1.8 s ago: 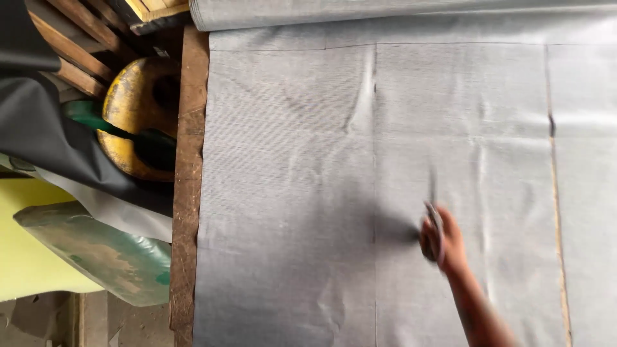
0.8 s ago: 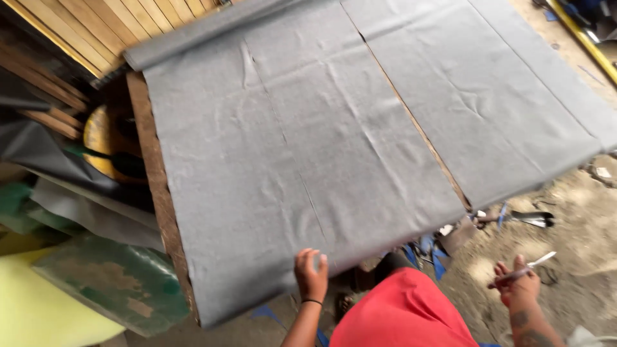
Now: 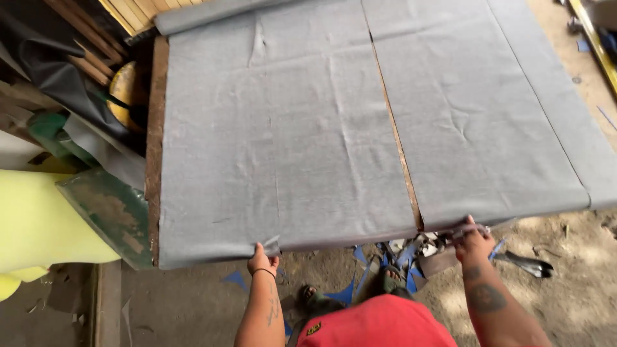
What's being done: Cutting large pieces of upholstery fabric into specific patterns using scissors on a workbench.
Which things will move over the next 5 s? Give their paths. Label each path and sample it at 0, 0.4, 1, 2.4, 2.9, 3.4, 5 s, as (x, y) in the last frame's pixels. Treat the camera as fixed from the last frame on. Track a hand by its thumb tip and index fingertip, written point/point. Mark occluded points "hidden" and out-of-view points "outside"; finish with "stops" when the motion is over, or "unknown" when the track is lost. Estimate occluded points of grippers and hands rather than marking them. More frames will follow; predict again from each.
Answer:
scissors: (472, 231) (487, 232) (494, 239) (495, 279) (284, 240) (275, 238) hidden
gray fabric sheet with roll: (357, 125) (365, 123) (368, 119) (359, 129) (359, 129) (359, 129) (244, 152)
left hand: (256, 239)/(259, 254) (263, 240)/(263, 247) (276, 237)/(278, 239) (269, 319)/(271, 329) unknown
right hand: (468, 216)/(476, 223) (472, 219)/(493, 228) (476, 229)/(499, 234) (478, 271)/(499, 273) (272, 248)/(288, 240) (266, 239)/(281, 235) unknown

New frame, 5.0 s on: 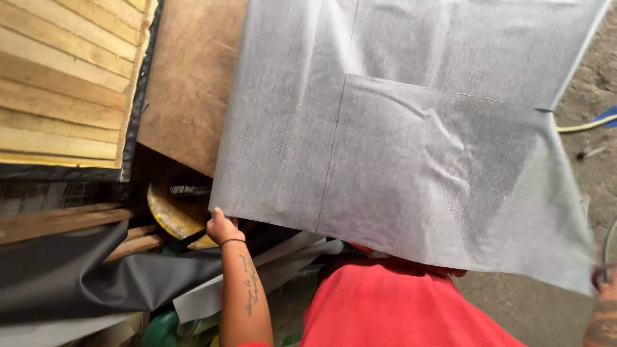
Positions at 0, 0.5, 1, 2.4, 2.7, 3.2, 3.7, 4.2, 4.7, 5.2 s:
scissors: hidden (503, 215) (503, 230) (318, 262) (317, 254) (321, 250) (322, 247) (329, 231) (332, 214) (333, 189)
gray fabric sheet with roll: (395, 116) (401, 95) (391, 114) (369, 139) (364, 140) (363, 138) (364, 138) (368, 132) (370, 132) (363, 128)
left hand: (214, 204)/(217, 211) (235, 204)/(236, 213) (271, 198)/(265, 215) (320, 221)/(318, 227) (322, 226)/(322, 232) (322, 226)/(324, 233) (323, 225)/(317, 240) (325, 225)/(319, 241) (325, 227)/(320, 240) (318, 226)/(309, 242)

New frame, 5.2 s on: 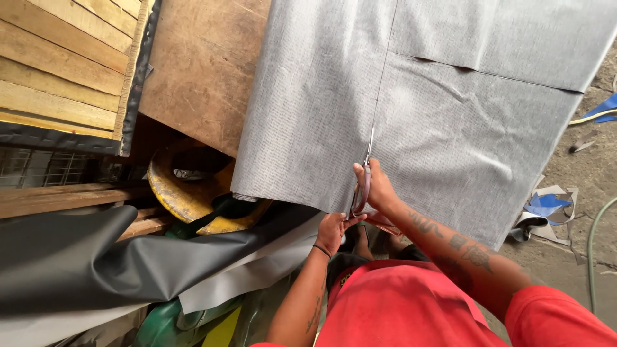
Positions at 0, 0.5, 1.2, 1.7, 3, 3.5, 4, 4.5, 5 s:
scissors: (366, 172) (376, 127) (388, 72) (382, 80) (383, 60) (390, 41) (393, 34) (393, 28) (395, 21)
gray fabric sheet with roll: (405, 106) (405, 98) (410, 91) (402, 73) (420, 50) stops
left hand: (347, 212)/(338, 229) (344, 215)/(336, 225) (346, 213)/(336, 225) (369, 159)/(355, 160) (369, 166)/(361, 147) stops
right hand: (353, 164)/(360, 171) (363, 120)/(369, 128) (377, 64)/(382, 76) (372, 67)/(377, 78) (375, 51)/(386, 46) (381, 32)/(393, 28) (385, 20)/(397, 21) (386, 14)/(397, 13) (388, 4)/(398, 5)

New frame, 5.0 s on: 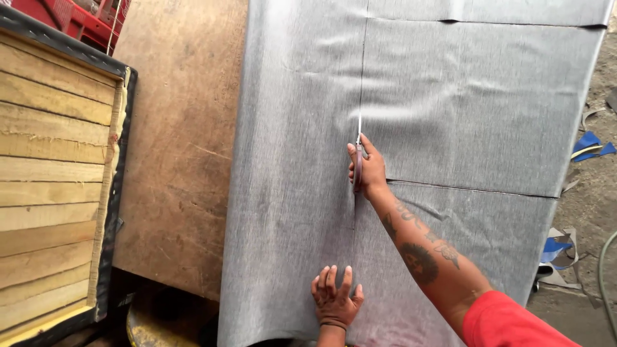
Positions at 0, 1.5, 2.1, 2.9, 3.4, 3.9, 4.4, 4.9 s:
scissors: (359, 154) (364, 126) (365, 105) (366, 78) (368, 55) (368, 42) (369, 34) (370, 25)
left hand: (359, 287)/(349, 271) (366, 203)/(362, 175) stops
right hand: (348, 146)/(360, 134) (354, 120)/(365, 111) (356, 98)/(367, 91) (358, 70)/(367, 64) (358, 44)/(368, 38) (358, 29)/(367, 25) (357, 18)/(367, 12) (359, 9)/(368, 5)

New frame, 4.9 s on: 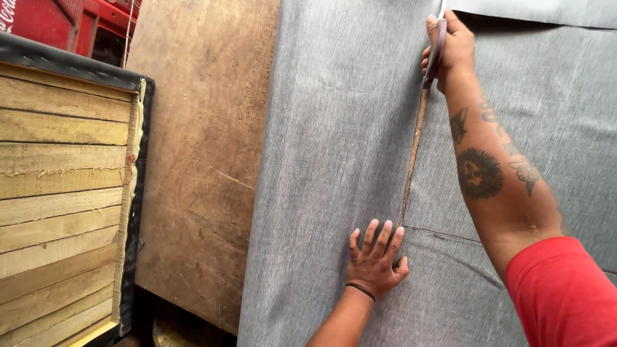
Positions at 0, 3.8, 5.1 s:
scissors: (440, 37) outside (478, 248)
left hand: (405, 259)/(402, 229) (435, 262)/(409, 255) (452, 267)/(410, 277)
right hand: (429, 17)/(440, 7) outside (479, 264)/(460, 243)

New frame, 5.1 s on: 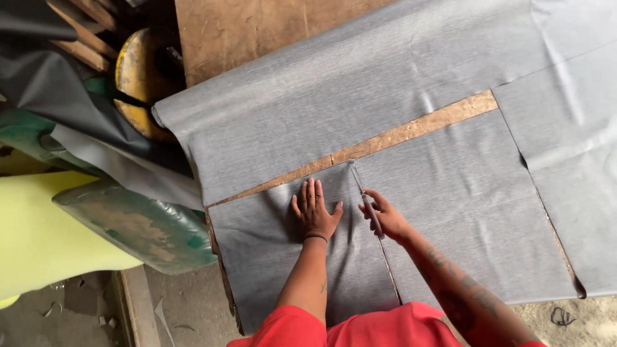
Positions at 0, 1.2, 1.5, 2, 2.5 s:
scissors: (367, 202) (367, 190) (387, 199) (482, 267) (530, 283)
cut gray fabric panel: (463, 207) (463, 207) (463, 207) (474, 221) (490, 237)
left hand: (341, 204)/(317, 181) (340, 203)/(317, 180) (342, 203)/(319, 181) (377, 172)/(368, 160) (426, 229)/(427, 226)
right hand: (360, 205)/(362, 195) (360, 191)/(361, 182) (375, 211)/(389, 188) (469, 281)/(488, 266) (505, 286)/(538, 281)

